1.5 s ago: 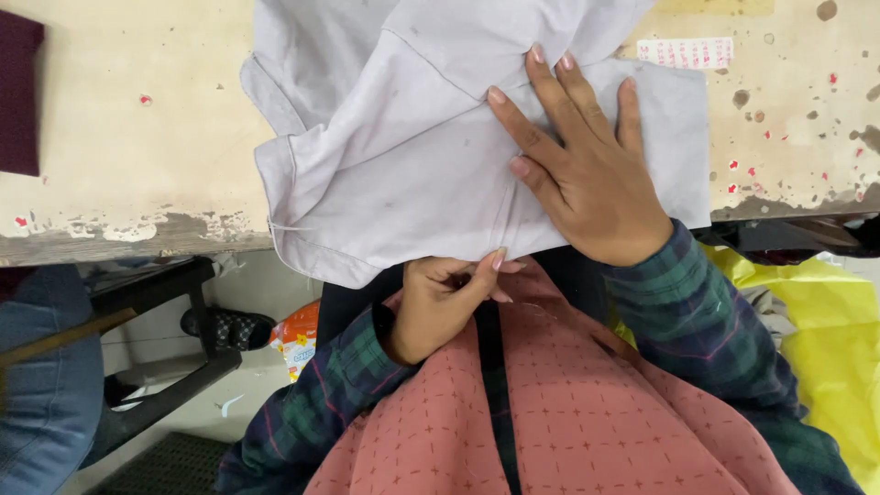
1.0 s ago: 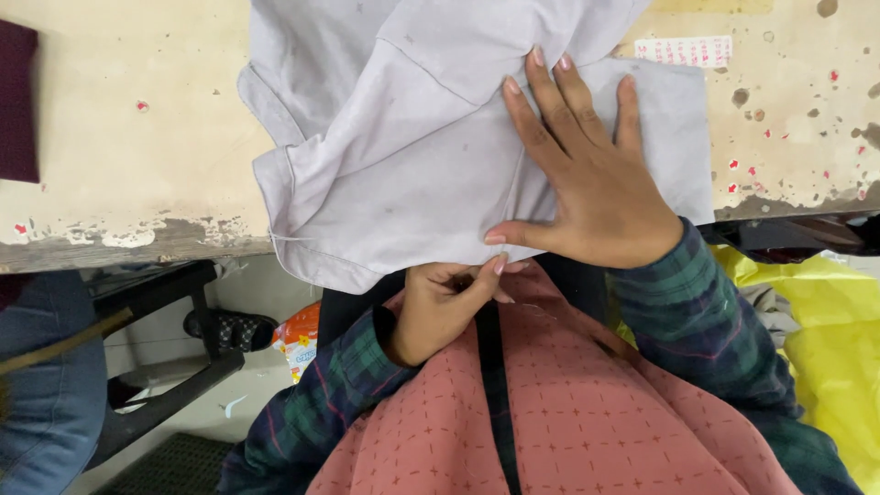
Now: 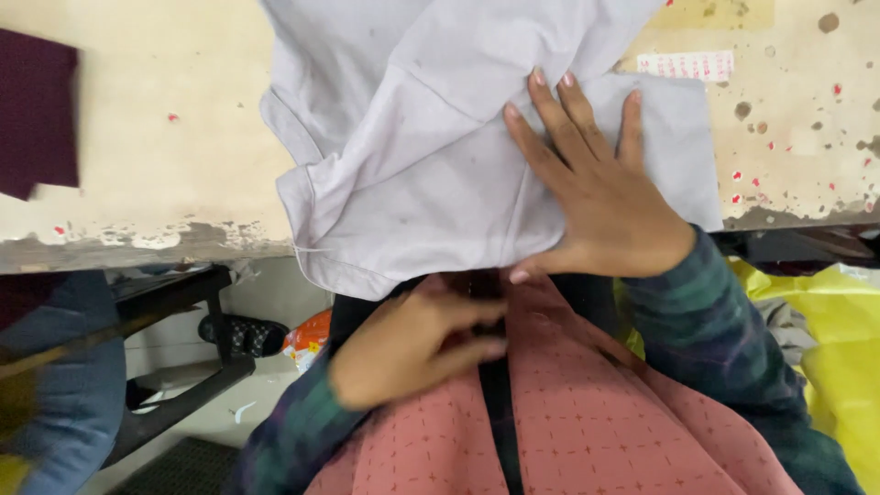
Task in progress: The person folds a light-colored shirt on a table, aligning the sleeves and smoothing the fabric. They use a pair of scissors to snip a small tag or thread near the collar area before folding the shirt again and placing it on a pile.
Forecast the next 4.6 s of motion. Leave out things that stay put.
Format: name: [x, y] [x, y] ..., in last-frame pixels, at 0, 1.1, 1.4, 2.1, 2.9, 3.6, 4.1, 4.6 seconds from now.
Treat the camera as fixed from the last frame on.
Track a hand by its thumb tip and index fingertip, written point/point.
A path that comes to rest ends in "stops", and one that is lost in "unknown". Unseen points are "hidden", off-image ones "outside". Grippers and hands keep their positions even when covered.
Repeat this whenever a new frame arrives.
light grey short-sleeved shirt: [474, 138] [491, 115] [497, 106] [500, 95] [518, 68] [507, 91] stops
left hand: [502, 349]/[518, 320] [402, 251]/[385, 258] [402, 257]/[397, 266] [441, 287]/[447, 279] [406, 194]/[434, 200] [402, 211]/[420, 227] [407, 223]/[425, 230] [424, 223]/[432, 235]
right hand: [506, 290]/[507, 111] [624, 147]/[605, 93] [570, 216]/[550, 233] [453, 150]/[459, 144] [457, 139]/[462, 132] [471, 195]/[450, 212] [432, 247]/[449, 218] [448, 215]/[454, 231]

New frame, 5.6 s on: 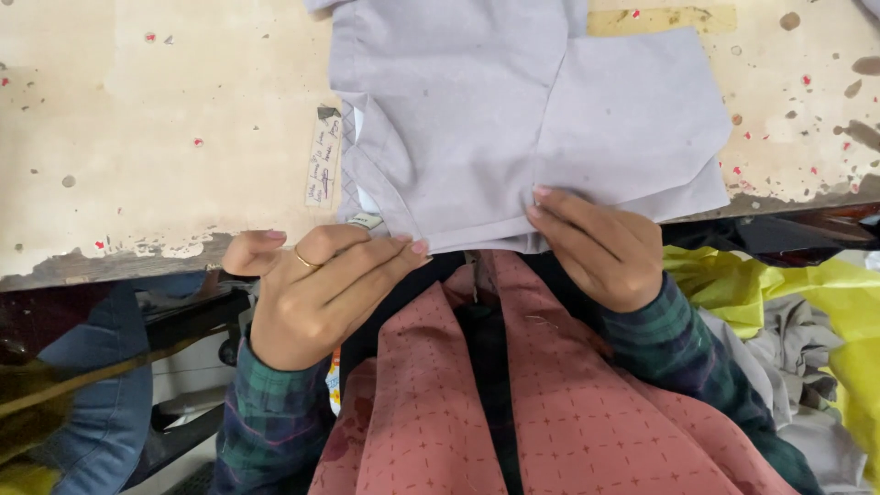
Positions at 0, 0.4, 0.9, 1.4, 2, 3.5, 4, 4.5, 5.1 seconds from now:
light grey short-sleeved shirt: [495, 117] [492, 120] [495, 62] outside outside outside outside [399, 96] [402, 198]
left hand: [405, 247]/[413, 246] [400, 242]/[411, 244] [407, 141]/[399, 120] outside outside [400, 88]/[421, 106] [358, 135]/[387, 144] [176, 126]/[198, 162] [60, 288]/[48, 291]
right hand: [540, 216]/[534, 209] [513, 271]/[549, 244] [558, 139]/[568, 125] outside outside [765, 104]/outside [721, 132]/[749, 111] [535, 20]/outside [849, 165]/[829, 141]

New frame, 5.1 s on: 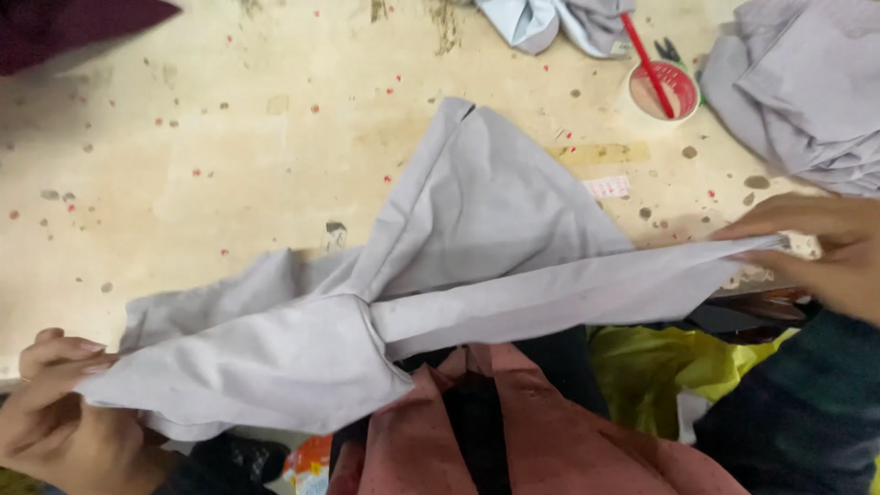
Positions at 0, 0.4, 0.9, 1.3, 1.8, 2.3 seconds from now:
light grey short-sleeved shirt: [406, 282] [366, 274] [354, 274] [350, 272] [359, 251] [408, 128]
left hand: [116, 364]/[109, 365] [125, 400]/[109, 388] [129, 368]/[112, 369] [116, 359]/[101, 358] [14, 315]/[21, 329] [46, 258]/[48, 266]
right hand: [735, 250]/[718, 233] [480, 83]/[470, 68] [480, 122]/[474, 90] [477, 126]/[487, 110] [679, 79]/[679, 62] [783, 134]/[791, 128]

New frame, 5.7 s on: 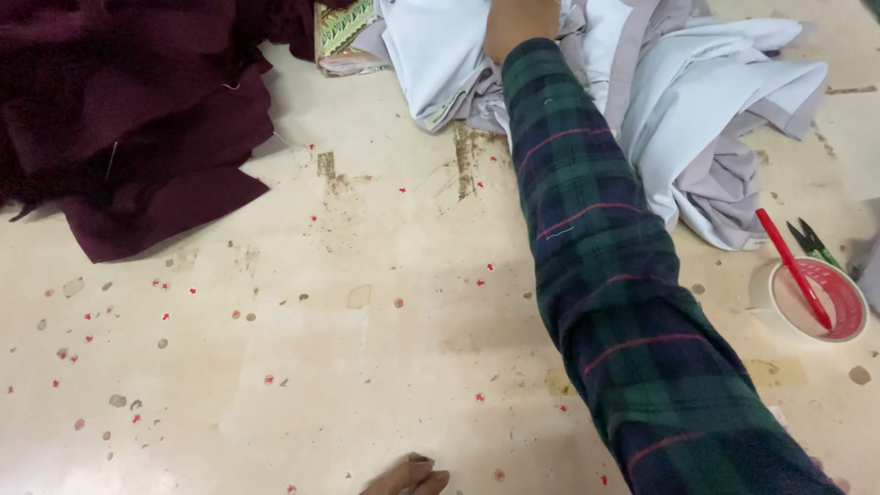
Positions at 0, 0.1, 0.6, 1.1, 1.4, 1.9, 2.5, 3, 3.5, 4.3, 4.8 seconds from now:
light grey shirt with embroidered placket: hidden hidden [502, 106] [443, 292] [489, 365] [539, 266] [525, 335] [518, 331] stops
left hand: [444, 482]/[436, 480] [445, 484]/[436, 482] outside/[426, 452] [388, 454]/[385, 428] outside [203, 409]/[237, 355] [362, 407]/[359, 413] [344, 393]/[355, 398] [343, 393]/[355, 400] [341, 396]/[351, 407] [339, 394]/[349, 404]

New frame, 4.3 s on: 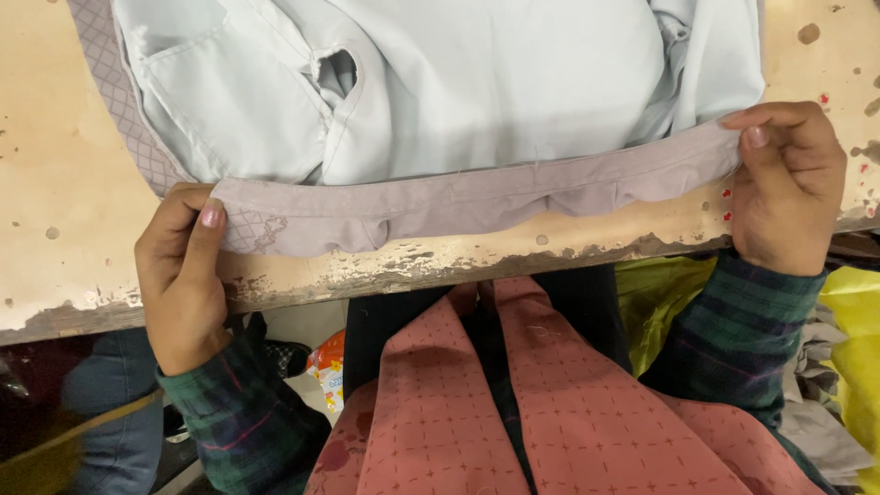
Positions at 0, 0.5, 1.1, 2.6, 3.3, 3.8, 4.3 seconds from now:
light grey shirt with embroidered placket: [440, 110] [441, 108] [444, 107] [340, 104] [336, 94] [332, 58] [326, 9]
left hand: [214, 203]/[236, 218] [212, 202]/[233, 214] [212, 198]/[231, 213] outside [119, 182]/[130, 245] unknown
right hand: [747, 126]/[744, 122] [745, 140]/[737, 116] [706, 157]/[747, 101] [754, 30]/outside [674, 69]/[676, 56] unknown

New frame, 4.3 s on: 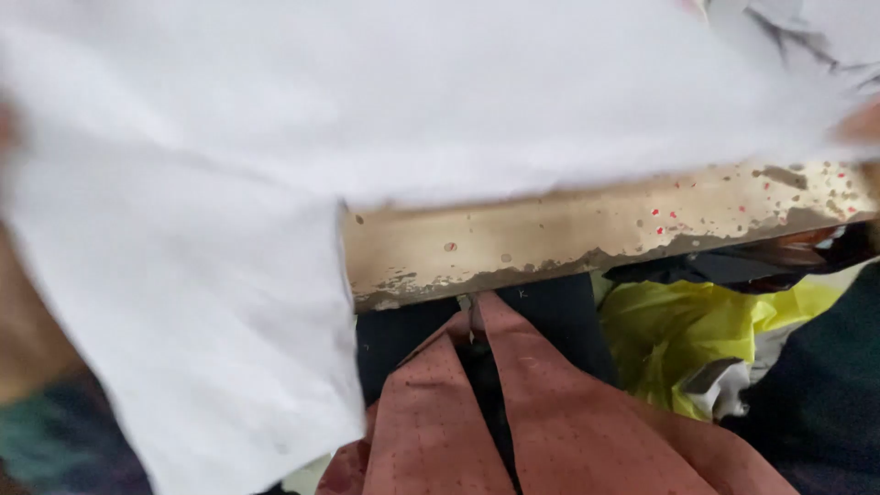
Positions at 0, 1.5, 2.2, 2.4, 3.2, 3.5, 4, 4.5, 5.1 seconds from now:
light grey shirt with embroidered placket: [344, 124] [446, 191] [430, 195] [425, 194] [436, 208] [434, 197] [469, 214] [424, 171] [434, 182]
left hand: [83, 159]/[45, 100] [344, 251]/[298, 199] [225, 229]/[182, 179] [155, 72]/[156, 53] [312, 299]/[353, 269] [310, 271]/[324, 255] [318, 196]/[289, 158] [176, 65]/[116, 40] [392, 298]/[363, 265]
right hand: [839, 175]/[797, 158] [654, 164]/[640, 120] [614, 197]/[620, 145] [611, 201]/[616, 150] [585, 138]/[506, 133] [624, 57]/[605, 62] [626, 91]/[616, 73] unknown

